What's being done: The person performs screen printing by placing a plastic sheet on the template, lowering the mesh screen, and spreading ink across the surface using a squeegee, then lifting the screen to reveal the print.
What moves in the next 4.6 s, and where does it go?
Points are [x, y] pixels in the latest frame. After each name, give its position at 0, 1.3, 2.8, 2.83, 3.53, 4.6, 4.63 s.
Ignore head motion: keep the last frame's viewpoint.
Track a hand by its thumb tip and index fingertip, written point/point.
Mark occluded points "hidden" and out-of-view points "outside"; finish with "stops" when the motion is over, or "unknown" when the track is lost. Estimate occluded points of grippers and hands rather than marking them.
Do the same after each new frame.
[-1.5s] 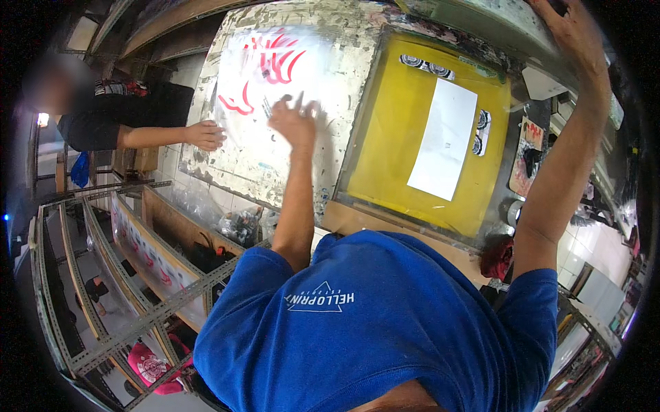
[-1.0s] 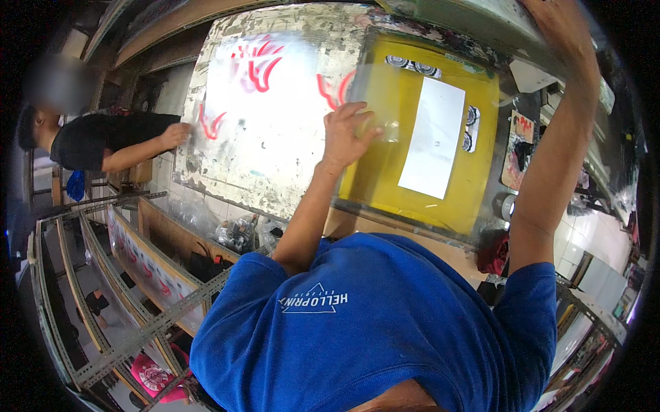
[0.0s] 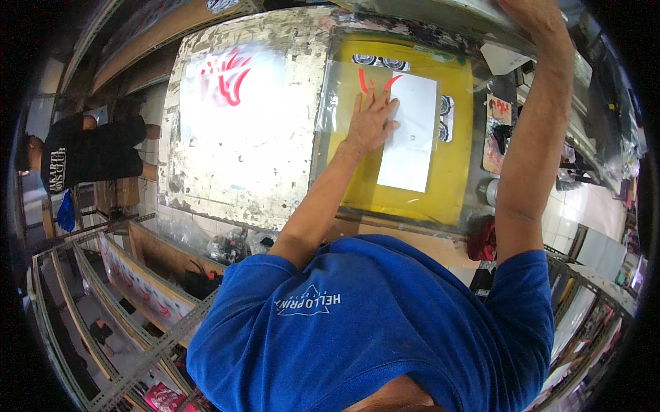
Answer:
metal-framed mesh printing screen: [449, 12] [408, 98] [410, 25] [399, 5] outside outside outside
ink-stained squeegee: hidden [412, 105] [449, 1] outside outside outside outside
clear plastic sheet with red design: [382, 100] hidden [384, 105] [380, 104] [317, 91] [126, 72] [126, 72]
left hand: [396, 125]/[396, 102] [349, 176]/[333, 154] [334, 97]/[310, 86] [334, 106]/[315, 96] [264, 119]/[263, 122] [275, 112]/[271, 112] [274, 111]/[270, 110]
right hand: outside [416, 116]/[407, 86] [445, 3]/outside outside outside outside outside

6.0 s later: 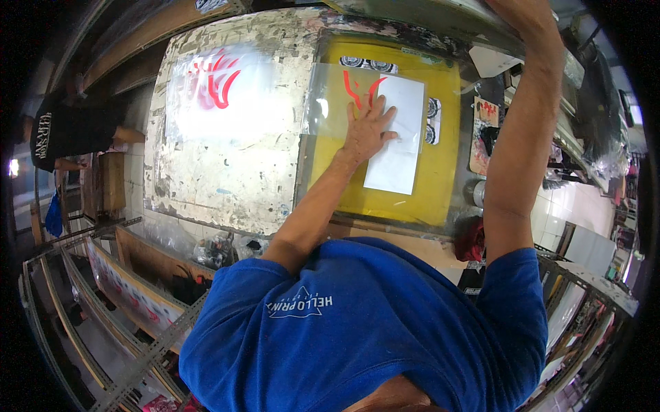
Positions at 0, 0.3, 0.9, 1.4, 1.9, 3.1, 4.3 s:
metal-framed mesh printing screen: [433, 15] [432, 16] [395, 19] [399, 96] [396, 96] [407, 83] [396, 24]
ink-stained squeegee: hidden hidden [472, 10] [400, 134] [408, 87] [423, 100] outside
clear plastic sheet with red design: [366, 103] [367, 104] [365, 110] hidden hidden hidden [204, 152]
left hand: [395, 136]/[393, 110] [398, 136]/[396, 110] [384, 106]/[360, 68] [342, 172]/[317, 140] [340, 179]/[320, 157] [324, 118]/[302, 98] [186, 162]/[183, 163]
right hand: outside outside outside [401, 138]/[396, 113] [409, 97]/[400, 68] [409, 116]/[420, 81] outside

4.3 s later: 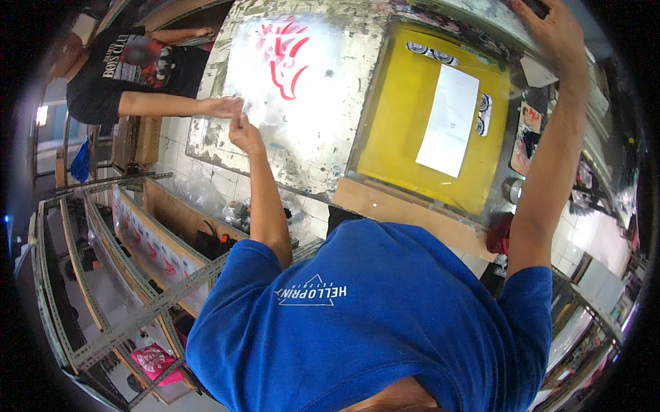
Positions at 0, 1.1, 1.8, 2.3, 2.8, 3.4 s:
metal-framed mesh printing screen: [469, 21] [498, 22] [516, 40] [465, 53] [456, 89] [449, 94]
ink-stained squeegee: [534, 7] hidden hidden [489, 43] [451, 134] [469, 35]
clear plastic sheet with red design: [287, 91] [156, 263] hidden hidden hidden hidden
clear plastic sheet with red design: hidden [413, 96] [426, 94] [437, 97] stops
left hand: [241, 115]/[238, 116] [422, 123]/[418, 101] [437, 120]/[437, 96] [427, 88]/[380, 43] [390, 148]/[377, 124] [391, 155]/[376, 129]
right hand: outside outside outside [497, 49]/[504, 30] [445, 140]/[442, 113] [468, 38]/[461, 20]

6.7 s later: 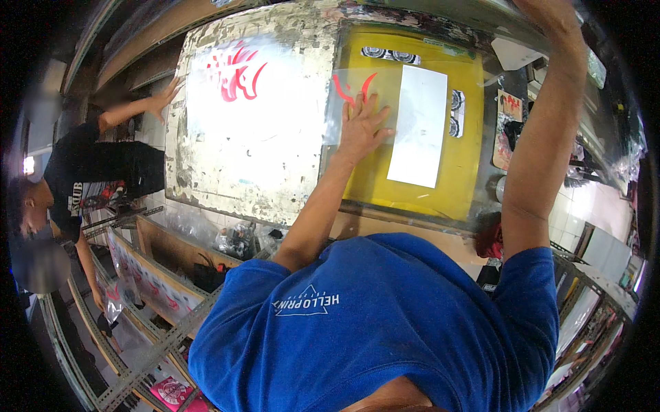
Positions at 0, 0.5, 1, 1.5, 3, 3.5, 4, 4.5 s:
metal-framed mesh printing screen: [454, 10] [461, 15] [464, 22] [423, 93] [428, 82] [447, 9] [453, 12] [449, 2]
ink-stained squeegee: hidden hidden hidden [426, 133] [446, 112] hidden hidden hidden
clear plastic sheet with red design: [369, 107] [395, 93] [402, 97] hidden hidden [405, 104] [372, 85] [236, 117]
left hand: [392, 132]/[387, 108] [417, 128]/[416, 104] [424, 112]/[407, 72] [363, 161]/[341, 137] [352, 138]/[329, 115] [350, 118]/[333, 109] [312, 107]/[313, 109] [229, 137]/[214, 142]
right hand: outside outside outside [422, 137]/[416, 109] [458, 115]/[446, 77] outside outside outside

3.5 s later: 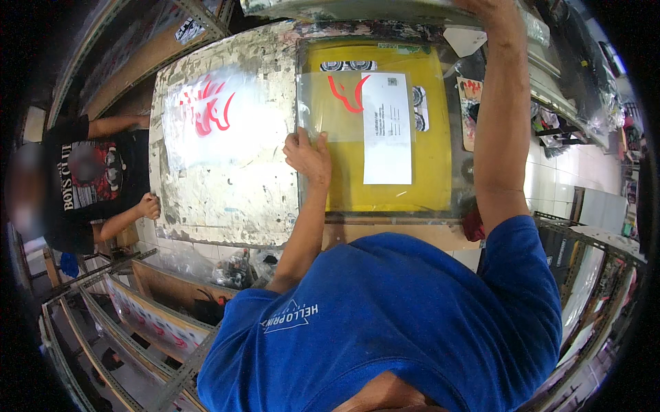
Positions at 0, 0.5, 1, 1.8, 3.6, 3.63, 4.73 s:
metal-framed mesh printing screen: [382, 10] [387, 11] [383, 3] [391, 8] [378, 97] [381, 98] [385, 98]
ink-stained squeegee: hidden hidden hidden hidden [392, 141] [393, 141] [394, 57]
clear plastic sheet with red design: [355, 107] [317, 96] [208, 149] [119, 289] hidden hidden hidden
left hand: [318, 134]/[301, 128] [280, 130]/[282, 132] [207, 171]/[195, 178] [347, 142]/[336, 123] [344, 177]/[315, 155] [344, 178]/[317, 157] [333, 179]/[314, 161]
right hand: outside outside outside outside [389, 147]/[376, 120] [389, 150]/[375, 122] [398, 58]/[392, 34]

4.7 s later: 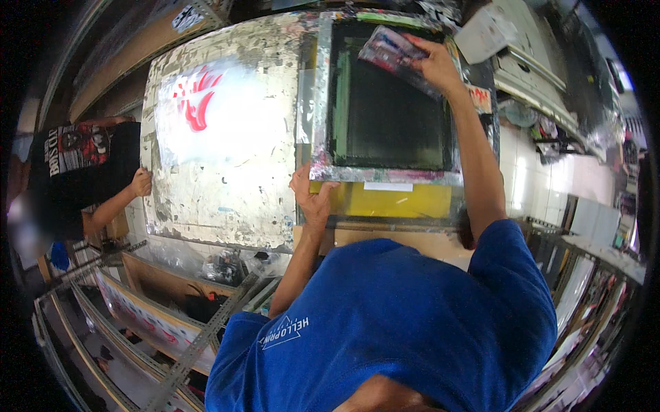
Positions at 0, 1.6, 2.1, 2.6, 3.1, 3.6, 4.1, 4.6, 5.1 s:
metal-framed mesh printing screen: [390, 101] hidden [399, 6] [400, 5] outside outside outside outside outside
ink-stained squeegee: [402, 60] hidden hidden outside outside outside outside outside outside
clear plastic sheet with red design: hidden [307, 108] [163, 197] [163, 197] hidden hidden hidden hidden hidden
left hand: [332, 182]/[313, 163] [242, 142]/[243, 142] [129, 211]/[111, 190] unknown

